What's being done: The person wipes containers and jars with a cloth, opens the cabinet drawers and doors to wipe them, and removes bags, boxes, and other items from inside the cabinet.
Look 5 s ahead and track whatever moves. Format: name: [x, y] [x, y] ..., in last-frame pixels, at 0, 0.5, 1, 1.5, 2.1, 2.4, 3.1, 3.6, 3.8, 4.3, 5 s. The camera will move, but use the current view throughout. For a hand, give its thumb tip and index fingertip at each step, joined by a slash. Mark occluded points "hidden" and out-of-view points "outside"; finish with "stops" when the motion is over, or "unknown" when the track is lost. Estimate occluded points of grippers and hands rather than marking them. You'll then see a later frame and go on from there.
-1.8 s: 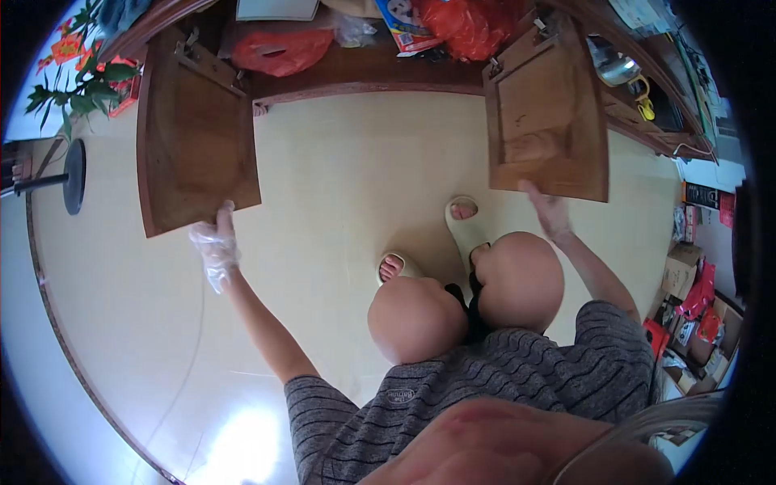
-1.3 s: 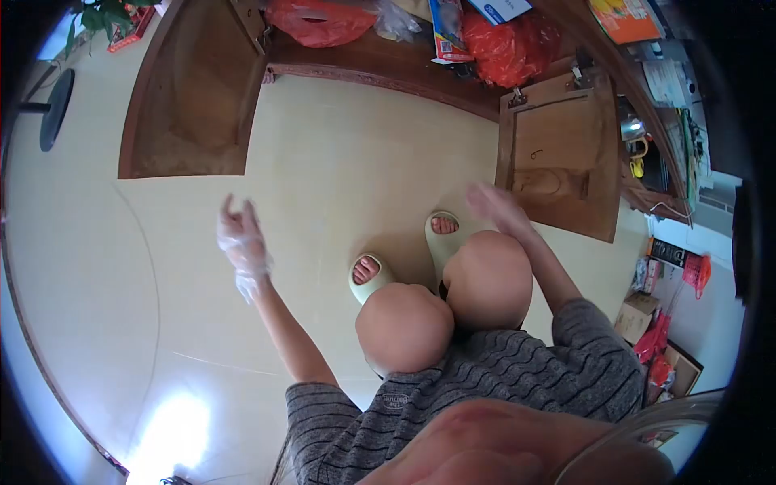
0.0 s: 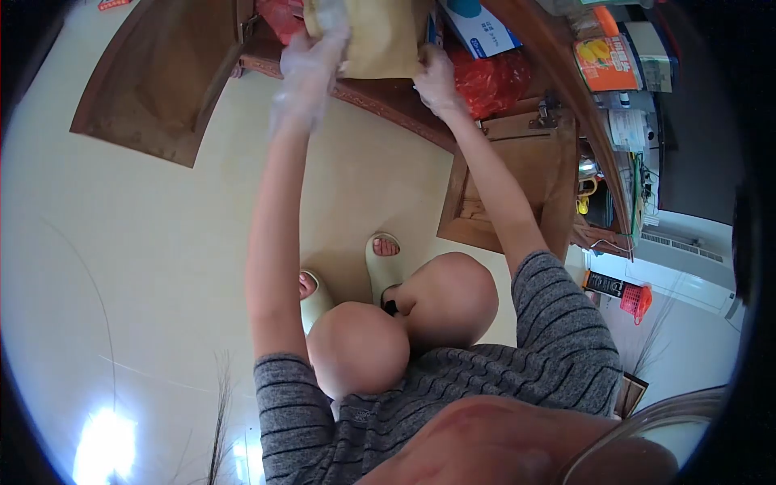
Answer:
tan drawstring bag: [378, 36] [401, 49] [411, 53] [366, 56] [375, 113] [292, 161] [276, 228] [284, 218] [290, 205] [323, 214] [286, 237]
blue and red printed packet: [433, 27] hidden hidden hidden hidden [413, 35] [418, 74] stops
left hand: [341, 30]/[324, 33] [379, 39]/[367, 28] [389, 28]/[379, 25] [343, 98]/[337, 100] [373, 185]/[359, 155] [276, 245]/[272, 232] [275, 267]/[262, 247] [271, 252]/[261, 237] [291, 231]/[286, 224] [376, 228]/[376, 218] [253, 257]/[247, 255]
right hand: [413, 56]/[421, 55] [469, 22]/[481, 7] [463, 32]/[460, 20] [407, 58]/[422, 26] [424, 65]/[447, 51] [411, 62]/[426, 50] [305, 168]/[299, 161] [285, 199]/[286, 161] [306, 181]/[308, 163] [334, 186]/[320, 187] [300, 222]/[304, 208]

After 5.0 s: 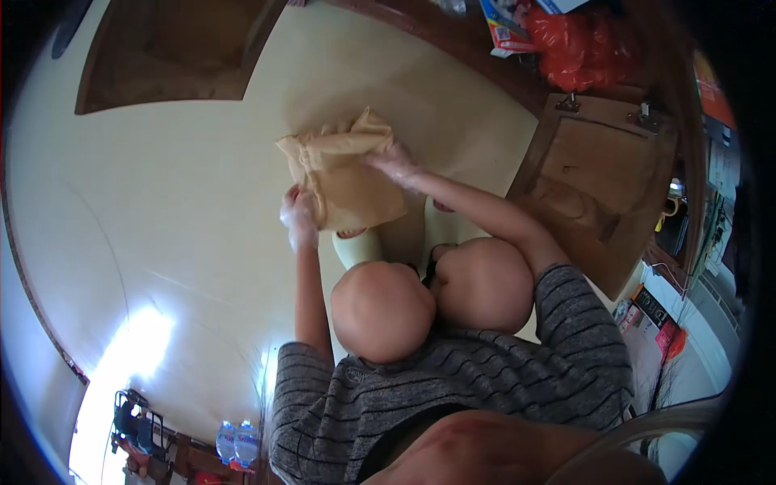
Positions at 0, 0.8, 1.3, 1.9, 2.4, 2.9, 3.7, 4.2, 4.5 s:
tan drawstring bag: [343, 173] [335, 179] [336, 174] [361, 166] [356, 170] [340, 177] [336, 170] stops
left hand: [305, 190]/[300, 187] [350, 230]/[354, 233] [362, 202]/[376, 220] [419, 205]/[432, 214] [399, 234]/[396, 247] [357, 250]/[358, 250] [339, 302]/[346, 304] [354, 280]/[355, 291] [287, 263]/[298, 283]
right hand: [360, 160]/[367, 145] [314, 152]/[310, 125] [340, 113]/[336, 108] [364, 42]/[363, 50] [355, 100]/[348, 96] [343, 100]/[349, 89] outside [410, 66]/[418, 67] outside/[441, 1]

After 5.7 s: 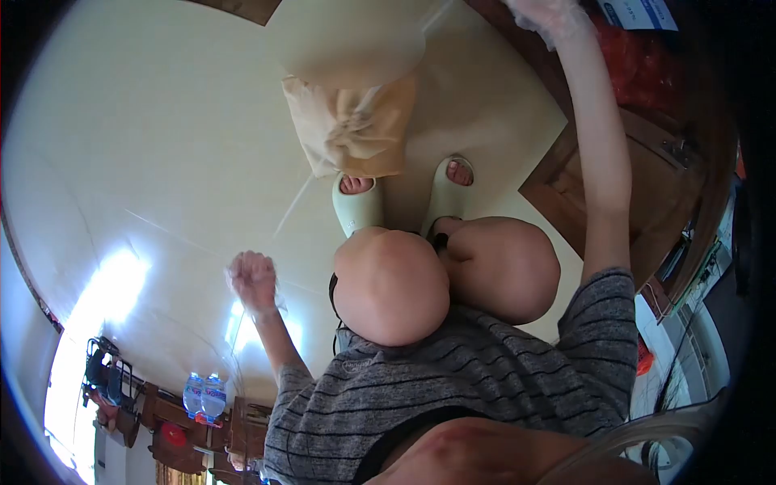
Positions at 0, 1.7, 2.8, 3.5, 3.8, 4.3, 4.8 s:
tan drawstring bag: [350, 124] hidden [237, 138] stops
white and peach tea box: hidden hidden [630, 37] [519, 104] [456, 101] [426, 88] [432, 84]

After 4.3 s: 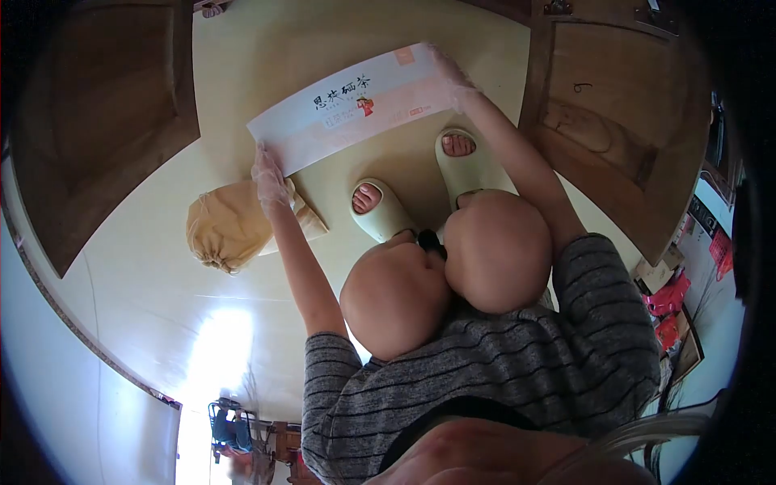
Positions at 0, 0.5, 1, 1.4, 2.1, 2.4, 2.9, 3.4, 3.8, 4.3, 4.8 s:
white and peach tea box: [349, 107] [345, 109] [309, 163] stops
red bag with pink strings: hidden hidden hidden hidden hidden [249, 167] [238, 159] [249, 155] [253, 159] [267, 167] [221, 184]
pink plastic tray: hidden hidden hidden hidden hidden hidden hidden hidden hidden outside [361, 76]
left hand: [257, 150]/[268, 143] [243, 146]/[263, 137] [289, 133]/[247, 156] unknown
right hand: [423, 43]/[412, 48] [418, 41]/[406, 48] [313, 8]/outside unknown

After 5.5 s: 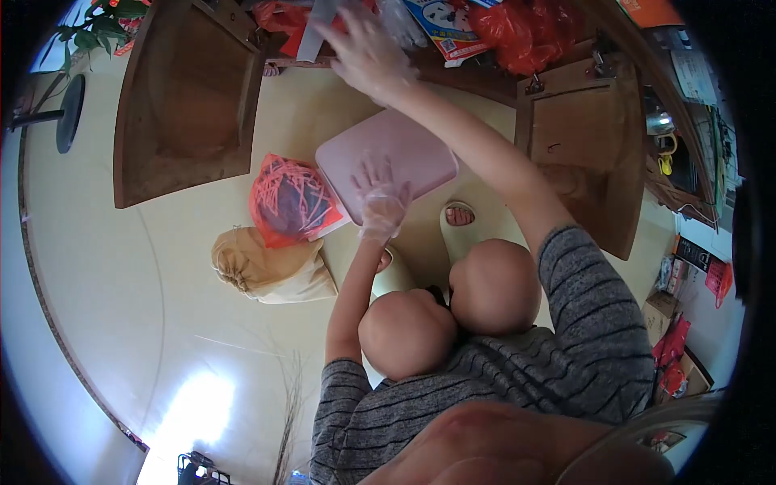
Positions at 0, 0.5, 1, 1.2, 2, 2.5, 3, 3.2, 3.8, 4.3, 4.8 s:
folded white sheets: [315, 30] [316, 34] [300, 100] [292, 141] [291, 178] [275, 171] [304, 74] [323, 41] [332, 53] [372, 36] [389, 68]
long white and red paper strip: hidden [383, 84] [367, 188] [356, 199] [329, 264] [303, 288] [302, 163] [320, 148] [436, 201] [436, 201] [387, 240]
red plastic bag: [281, 21] [281, 21] [281, 21] [290, 12] [320, 17] [378, 43] outside outside outside [461, 13] [419, 81]
left hand: [403, 186]/[379, 156] [397, 176]/[380, 154] [306, 138]/[298, 127] [302, 171]/[292, 159] [287, 226]/[297, 208] [282, 193]/[290, 178] [260, 82]/[265, 80] [284, 37]/[284, 45] [290, 59]/[292, 66] [335, 11]/[319, 1] [387, 250]/[362, 243]
right hand: [340, 52]/[327, 21] [351, 82]/[344, 76] [345, 159]/[324, 134] [303, 27]/outside [337, 39]/[331, 31] [426, 42]/[416, 40] [421, 76]/[405, 65] [425, 73]/[408, 67] [423, 63]/[410, 56] [419, 80]/[406, 72] [421, 82]/[405, 74]

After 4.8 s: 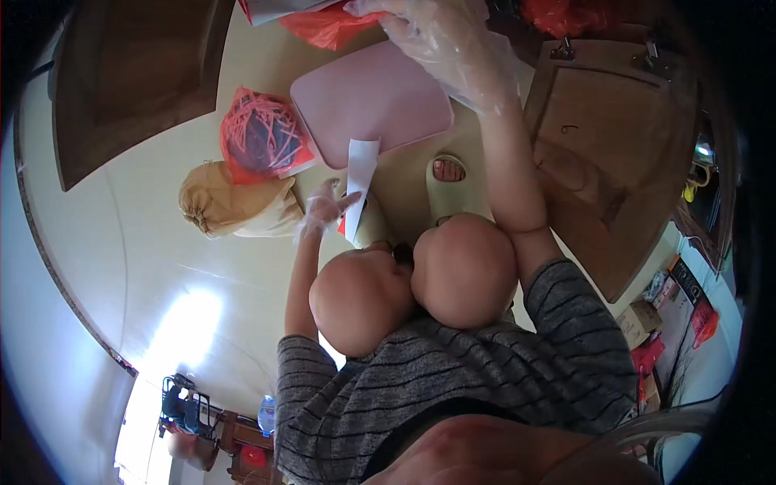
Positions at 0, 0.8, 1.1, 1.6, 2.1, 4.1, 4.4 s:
folded white sheets: [281, 8] outside outside outside outside hidden hidden
long white and red paper strip: [359, 188] [298, 159] [197, 51] outside hidden hidden hidden
red plastic bag: [325, 24] [320, 14] outside outside outside hidden hidden
left hand: [360, 197]/[336, 185] [265, 134]/[258, 121] [218, 46]/[258, 52] outside outside [288, 160]/[290, 152] [280, 163]/[277, 153]
right hand: [390, 19]/[367, 7] [382, 18]/[362, 6] [385, 30]/[365, 23] [394, 27]/[380, 15] [356, 66]/[349, 51] outside outside

